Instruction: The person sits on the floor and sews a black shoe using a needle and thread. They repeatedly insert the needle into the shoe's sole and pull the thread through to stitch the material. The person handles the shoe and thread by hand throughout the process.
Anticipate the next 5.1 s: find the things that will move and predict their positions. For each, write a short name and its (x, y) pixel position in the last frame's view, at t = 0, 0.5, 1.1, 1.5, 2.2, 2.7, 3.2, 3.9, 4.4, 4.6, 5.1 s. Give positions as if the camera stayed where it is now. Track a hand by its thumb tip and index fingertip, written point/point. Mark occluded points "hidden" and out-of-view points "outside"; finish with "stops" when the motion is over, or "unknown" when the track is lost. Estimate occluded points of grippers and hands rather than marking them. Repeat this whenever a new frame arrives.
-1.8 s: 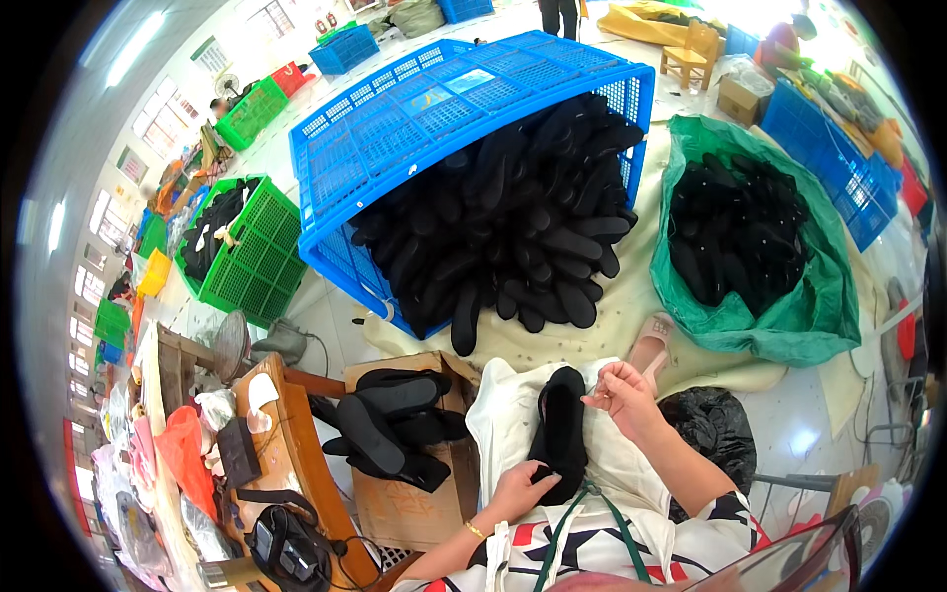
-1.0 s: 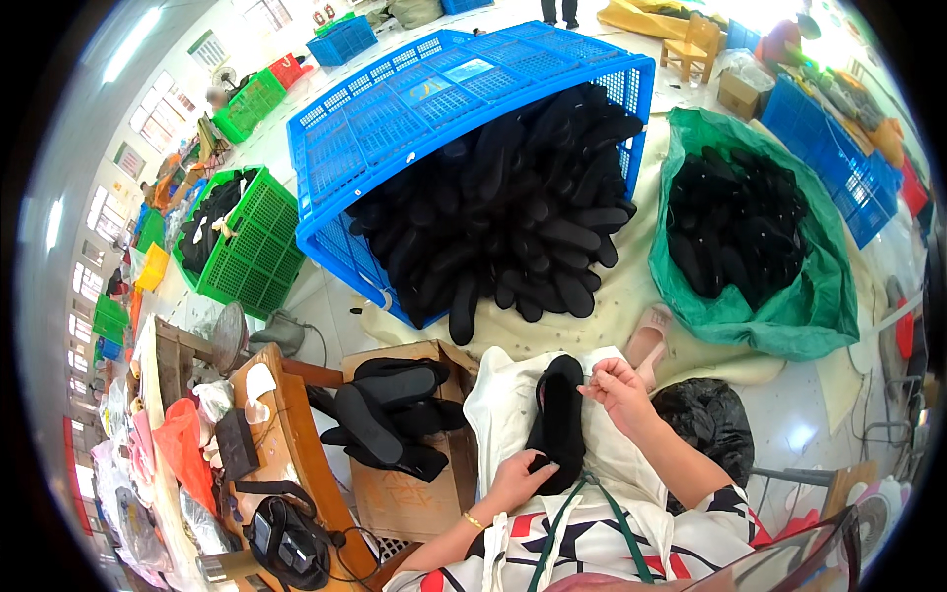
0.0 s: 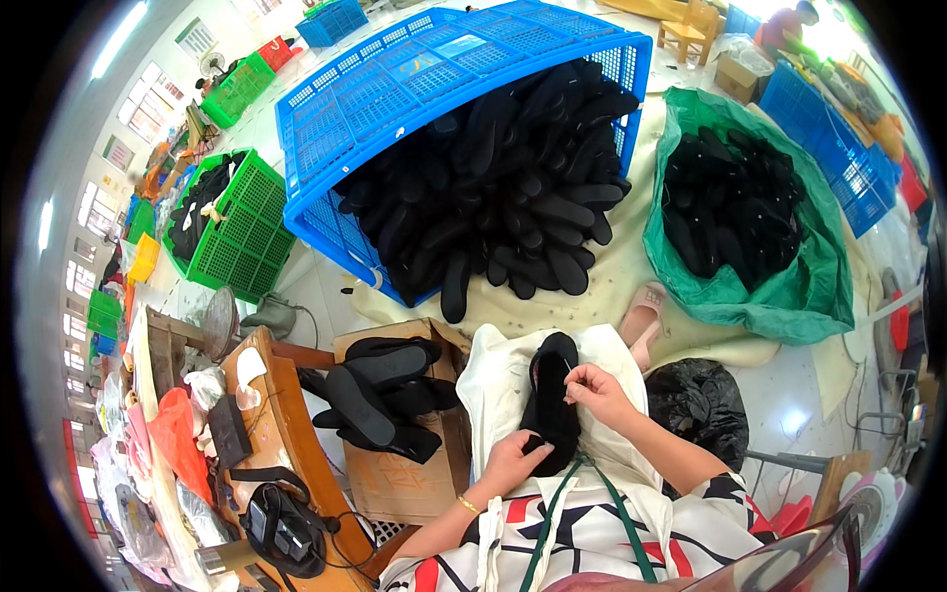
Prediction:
black shoe: (552, 403) (551, 403) (550, 392) (502, 376) (524, 416) (511, 417) (520, 420) stops
needle with black thread: (567, 388) (577, 380) (592, 368) (607, 365) (601, 374) (577, 381) (543, 372) (513, 374) (528, 384) (532, 360) (534, 392)
left hand: (549, 449)/(542, 446) (547, 457)/(517, 452) (528, 453)/(504, 453) (446, 397)/(438, 384) (475, 362)/(479, 361) (488, 355)/(495, 357) (501, 360)/(502, 350) (504, 390)/(492, 388) (493, 377)/(489, 384) stops
right hand: (570, 386)/(567, 383) (583, 375)/(581, 371) (601, 362)/(598, 361) (622, 349)/(618, 352) (610, 357)/(607, 361) (586, 374)/(585, 376) (547, 373)/(546, 375) (513, 384)/(518, 377) (536, 389)/(545, 387) (537, 356)/(549, 362) (556, 382)/(557, 404)

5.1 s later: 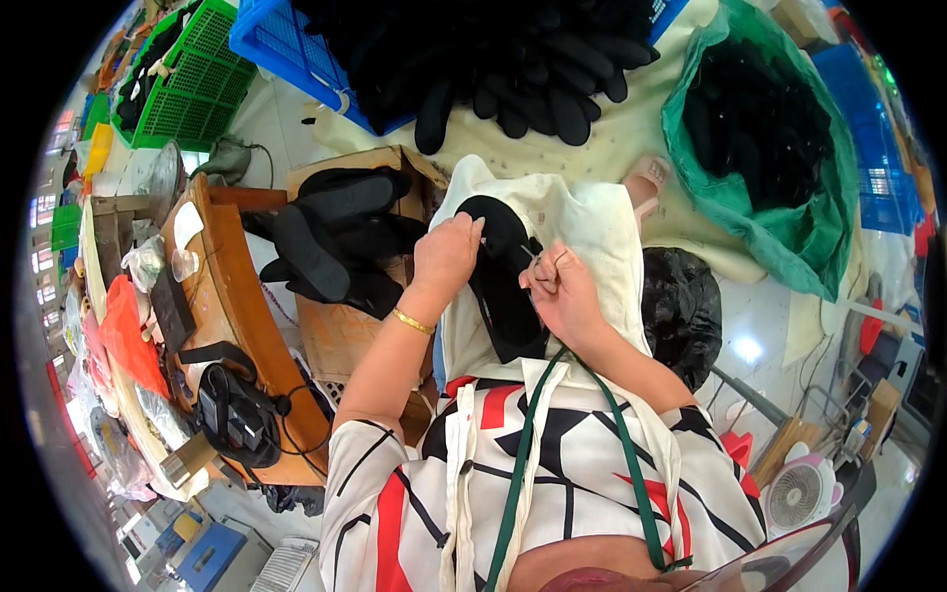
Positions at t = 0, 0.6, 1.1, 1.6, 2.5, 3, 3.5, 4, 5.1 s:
needle with black thread: (528, 252) (508, 271) (491, 283) (479, 311) (488, 248) (486, 246) (486, 239) (488, 239) (476, 216)
left hand: (480, 223)/(465, 235) (516, 249)/(478, 233) (506, 240)/(475, 237) (482, 228)/(466, 238) (477, 234)/(469, 242) stops
right hand: (557, 243)/(554, 271) (515, 276)/(511, 291) (495, 293)/(505, 299) (486, 333)/(486, 326) (500, 261)/(498, 262) (492, 260)/(500, 254) (501, 250)/(505, 246) (501, 247)/(500, 243) (484, 227)/(490, 224)

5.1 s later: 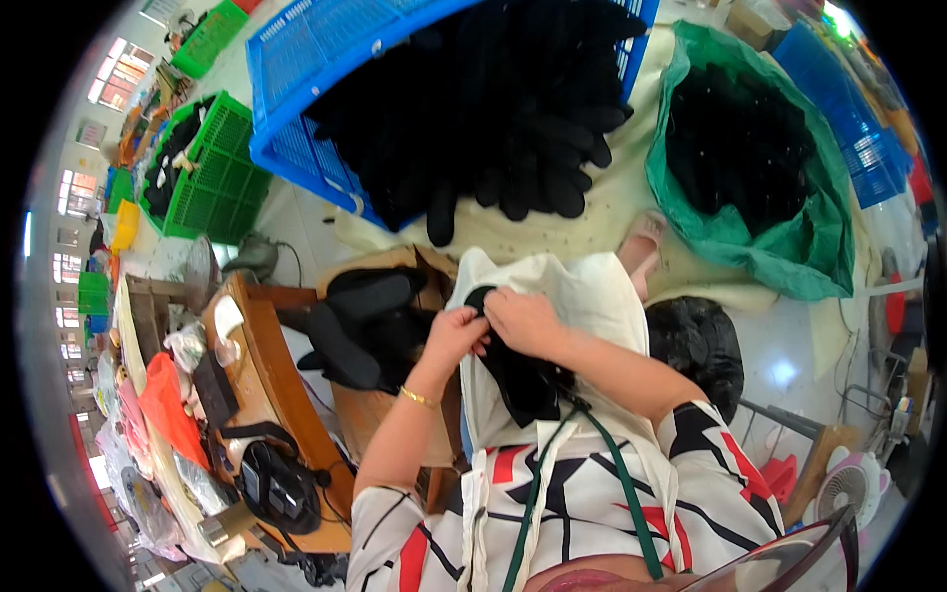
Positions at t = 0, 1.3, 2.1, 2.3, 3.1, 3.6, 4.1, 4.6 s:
black shoe: (515, 363) (513, 354) (511, 354) (513, 356) (507, 361) (500, 351) (529, 387) (536, 393)
needle with black thread: (484, 303) (575, 264) (523, 302) (522, 304) (489, 321) (513, 306) (555, 349) (583, 370)
left hand: (487, 321)/(485, 330) (500, 340)/(482, 329) (482, 338)/(481, 328) (504, 348)/(510, 325) (487, 334)/(484, 313) (489, 313)/(504, 290) (532, 345)/(548, 332) (572, 355)/(548, 361)
right hand: (492, 313)/(497, 309) (609, 231)/(609, 243) (529, 312)/(524, 303) (530, 314)/(530, 308) (495, 312)/(494, 333) (529, 291)/(526, 314) (567, 351)/(564, 369) (581, 381)/(587, 376)

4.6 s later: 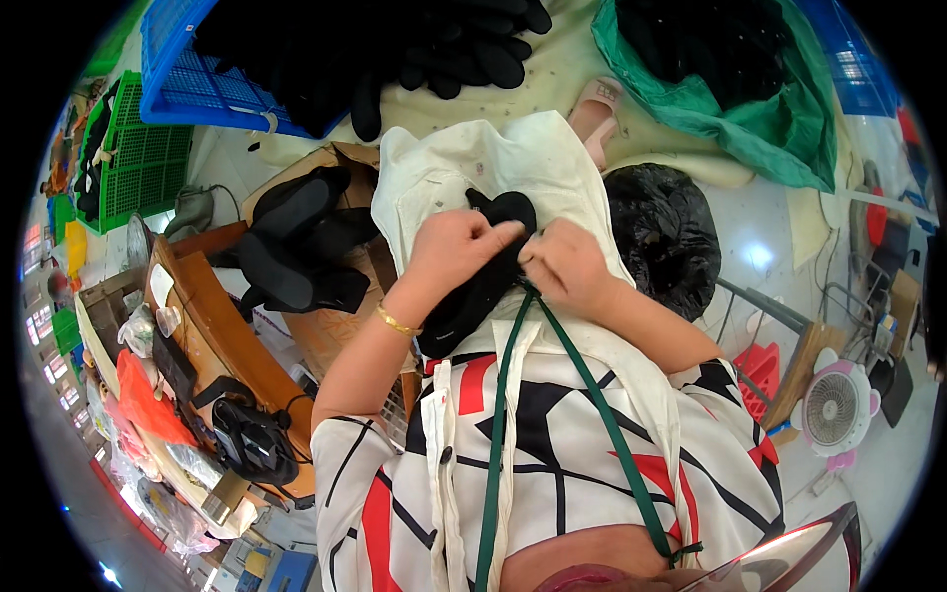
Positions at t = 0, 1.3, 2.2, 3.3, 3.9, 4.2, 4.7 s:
needle with black thread: (525, 249) (505, 215) (589, 212) (485, 224) (556, 200) (557, 199) (517, 196)
left hand: (512, 232)/(486, 242) (472, 233)/(472, 239) (485, 228)/(476, 218) (472, 229)/(474, 234) (481, 250)/(480, 248) (487, 237)/(482, 231) (494, 228)/(488, 230)
right hand: (524, 262)/(530, 256) (515, 203)/(511, 212) (603, 222)/(599, 223) (505, 232)/(500, 228) (565, 174)/(563, 180) (563, 176)/(561, 182) (524, 205)/(525, 207)

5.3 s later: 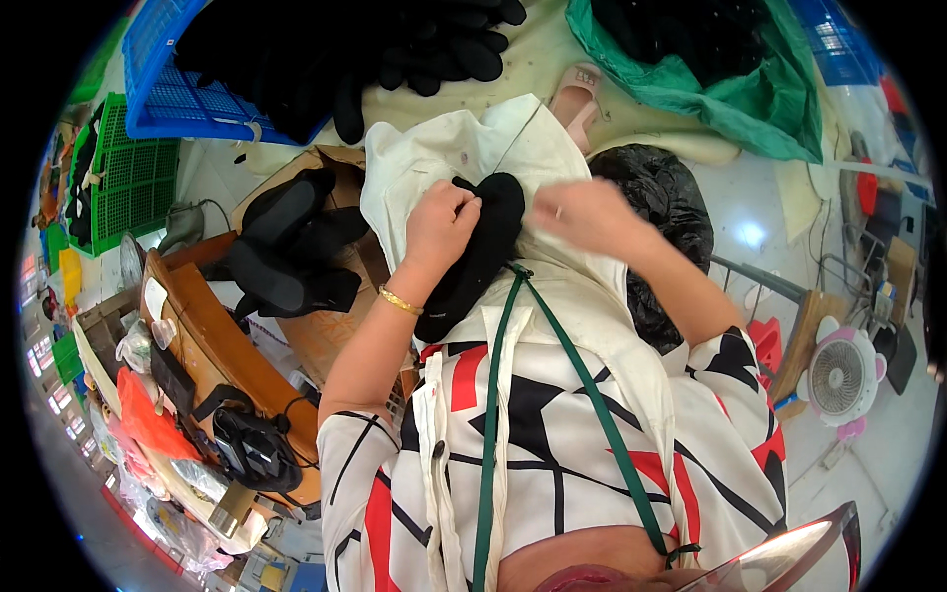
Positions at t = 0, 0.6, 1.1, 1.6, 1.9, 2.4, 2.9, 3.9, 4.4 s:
black shoe: (476, 259) (474, 259) (469, 261) (469, 261) (463, 264) (471, 254) (475, 252) (429, 212) (424, 211)
needle with black thread: (515, 138) (515, 138) (515, 138) (515, 138) (524, 139) (538, 142) (572, 140) (509, 172) (461, 149)
small scissors on green strap: (516, 269) (541, 232) (492, 211) (490, 211) (505, 231) (528, 261) stops
left hand: (476, 204)/(470, 204) (469, 201)/(470, 205) (471, 201)/(470, 207) (471, 201)/(470, 207) (465, 208)/(459, 212) (469, 241)/(462, 239) (489, 250)/(468, 250) (454, 218)/(448, 220) (457, 224)/(435, 245)
right hand: (536, 219)/(548, 211) (548, 242)/(543, 231) (499, 219)/(501, 206) (497, 218)/(503, 209) (494, 255)/(505, 222) (560, 121)/(558, 124) (586, 113)/(583, 119) (486, 189)/(492, 176) (452, 202)/(453, 157)

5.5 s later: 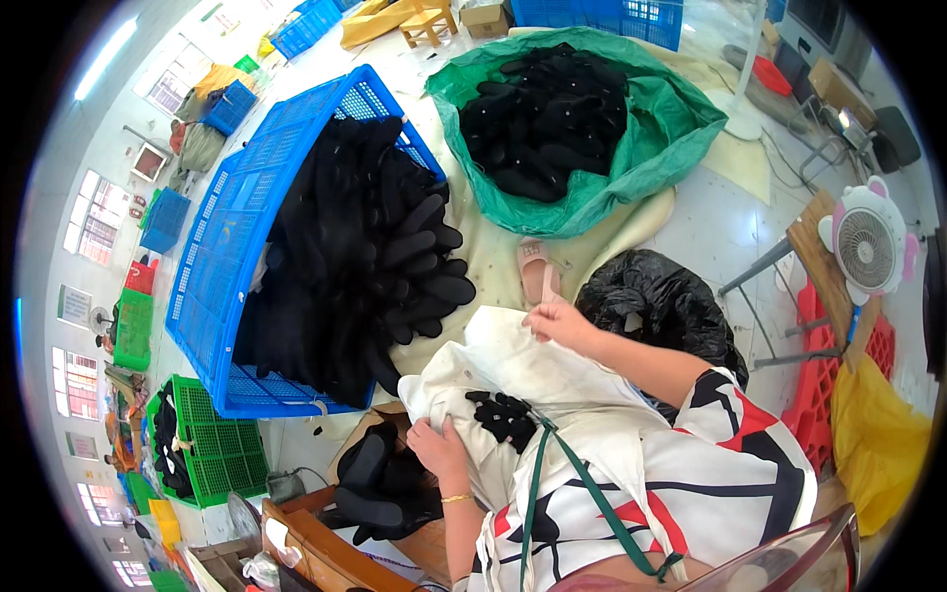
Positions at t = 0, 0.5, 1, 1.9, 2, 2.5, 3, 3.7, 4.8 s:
needle with black thread: (527, 320) (545, 343) (506, 414) (542, 377) (548, 380) (514, 385) (506, 393) (485, 415) (492, 418)
small black bow: hidden hidden hidden (512, 402) (512, 402) (512, 402) (505, 399) (497, 417) (508, 433)
left hand: (448, 421)/(428, 422) (433, 429)/(428, 439) (499, 435)/(465, 403) (509, 447)/(511, 452) (512, 448)/(514, 455) (477, 414)/(477, 415) (499, 407)/(493, 398) (492, 433)/(485, 426) (503, 447)/(506, 440)
right hand: (528, 319)/(524, 325) (542, 363)/(539, 368) (515, 428)/(511, 424) (566, 318)/(562, 327) (578, 306)/(576, 316) (522, 383)/(521, 376) (512, 397)/(514, 387) (488, 420)/(494, 422) (501, 433)/(504, 433)

